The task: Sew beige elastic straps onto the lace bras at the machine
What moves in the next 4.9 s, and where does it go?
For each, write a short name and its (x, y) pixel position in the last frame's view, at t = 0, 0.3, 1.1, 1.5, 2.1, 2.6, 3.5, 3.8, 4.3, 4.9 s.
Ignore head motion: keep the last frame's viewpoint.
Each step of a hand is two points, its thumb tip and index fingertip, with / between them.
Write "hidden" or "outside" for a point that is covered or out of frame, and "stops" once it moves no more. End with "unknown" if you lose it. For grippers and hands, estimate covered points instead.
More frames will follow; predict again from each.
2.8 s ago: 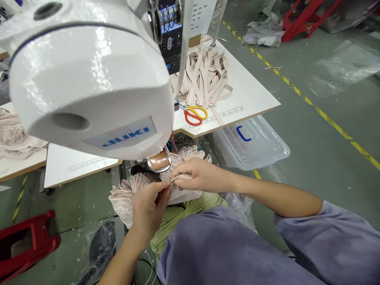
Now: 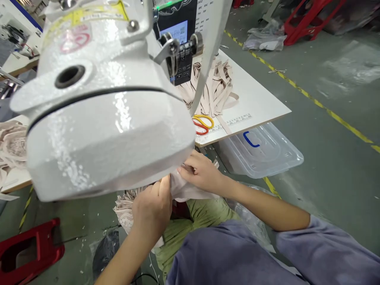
beige lace bra with straps: (185, 188) (187, 187) (193, 182) (189, 183) (181, 192) (161, 223) (181, 214) (197, 202) (185, 216) (179, 218)
red and yellow handled scissors: (201, 124) (201, 124) (201, 124) (201, 124) (201, 124) (201, 124) (201, 124) (200, 123) (219, 157) (190, 210)
left hand: (163, 187)/(167, 176) (161, 185)/(164, 173) (162, 184)/(165, 173) (160, 186)/(163, 173) (171, 198)/(170, 191) (142, 211)/(143, 211) (164, 201)/(168, 207) (167, 201)/(166, 212) (160, 200)/(167, 199) (160, 201)/(168, 204)
right hand: (180, 169)/(168, 161) (176, 164)/(164, 159) (177, 161)/(164, 158) (176, 162)/(164, 155) (183, 189)/(188, 192) (151, 199)/(151, 198) (169, 206)/(165, 206) (196, 136)/(193, 133) (216, 161)/(213, 150) (198, 210)/(189, 200)

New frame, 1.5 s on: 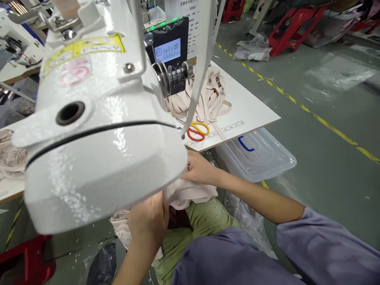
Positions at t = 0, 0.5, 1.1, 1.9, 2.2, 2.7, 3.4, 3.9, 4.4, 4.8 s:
beige lace bra with straps: (187, 192) (179, 201) (160, 235) (181, 225) (196, 211) (184, 226) (178, 229) (176, 228) (176, 228) (177, 223)
red and yellow handled scissors: (196, 131) (196, 131) (196, 131) (196, 131) (196, 131) (216, 164) (189, 220) (183, 223) (181, 223) (189, 220)
left hand: (158, 196)/(161, 182) (170, 209)/(169, 201) (140, 223)/(142, 223) (163, 211)/(167, 217) (165, 210)/(165, 223) (158, 211)/(165, 208) (159, 212)/(166, 214) (161, 208)/(166, 213) (159, 207)/(163, 213) (154, 204)/(159, 210)
right hand: (173, 171)/(161, 164) (182, 198)/(187, 201) (149, 210)/(149, 208) (168, 216)/(164, 216) (193, 144)/(190, 140) (213, 168)/(209, 157) (197, 220)/(188, 209) (190, 227)/(183, 209) (185, 226)/(180, 208) (194, 218)/(187, 205)

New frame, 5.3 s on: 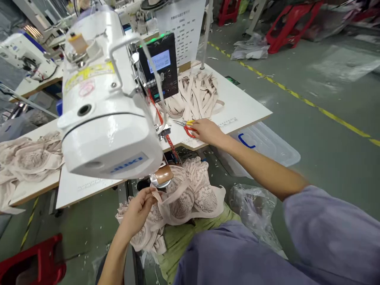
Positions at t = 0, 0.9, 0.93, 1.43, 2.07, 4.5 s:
beige lace bra with straps: (187, 202) (185, 197) (185, 194) (184, 183) (185, 183) (209, 199)
red and yellow handled scissors: (189, 173) (196, 127) stops
left hand: (152, 195)/(157, 191) (168, 186)/(170, 193) (169, 187)/(168, 189) (167, 186)/(168, 180) (162, 181)/(162, 173) (189, 200)/(190, 197)

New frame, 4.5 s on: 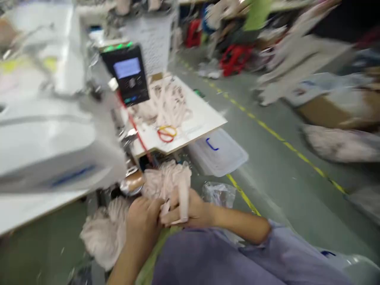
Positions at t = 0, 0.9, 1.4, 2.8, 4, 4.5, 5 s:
beige lace bra with straps: (175, 202) (177, 223) (159, 202) (156, 221) (147, 211) (145, 207) (145, 206)
left hand: (157, 206)/(159, 202) (174, 254)/(175, 274) (108, 208)/(110, 211) (138, 203)/(144, 210) (131, 196)/(135, 186) (131, 189)/(139, 183) (132, 188)/(136, 180)
right hand: (164, 229)/(162, 227) (185, 199)/(176, 198) (197, 194)/(199, 195) (164, 196)/(162, 198) (131, 161)/(129, 162) (129, 164)/(128, 165) (128, 163)/(129, 164)

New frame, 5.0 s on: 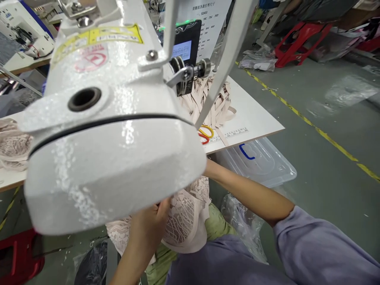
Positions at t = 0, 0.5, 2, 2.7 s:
beige lace bra with straps: (185, 218) (186, 210) (192, 203) (191, 196)
left hand: (169, 192)/(173, 183) (163, 196)/(167, 190) (184, 202)/(175, 182) (181, 198)/(175, 180)
right hand: (166, 163)/(167, 164) (163, 162)/(166, 161) (167, 161)/(168, 161) (167, 157)/(164, 155)

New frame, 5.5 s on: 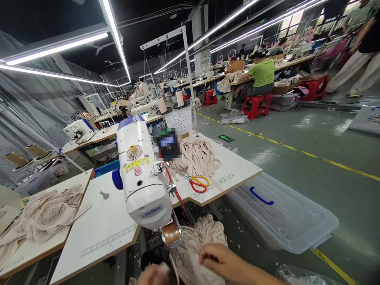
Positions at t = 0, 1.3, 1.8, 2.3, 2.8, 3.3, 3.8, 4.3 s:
beige lace bra with straps: (189, 263) (191, 262) (190, 266) (185, 264) (182, 269) (183, 262) (188, 266) (189, 263)
right hand: (205, 260)/(203, 263) (194, 272)/(193, 259) (200, 267)/(201, 269) (187, 259)/(191, 268) (187, 256)/(188, 259) (190, 260)/(188, 261) (201, 272)/(200, 277) (201, 270)/(201, 273)

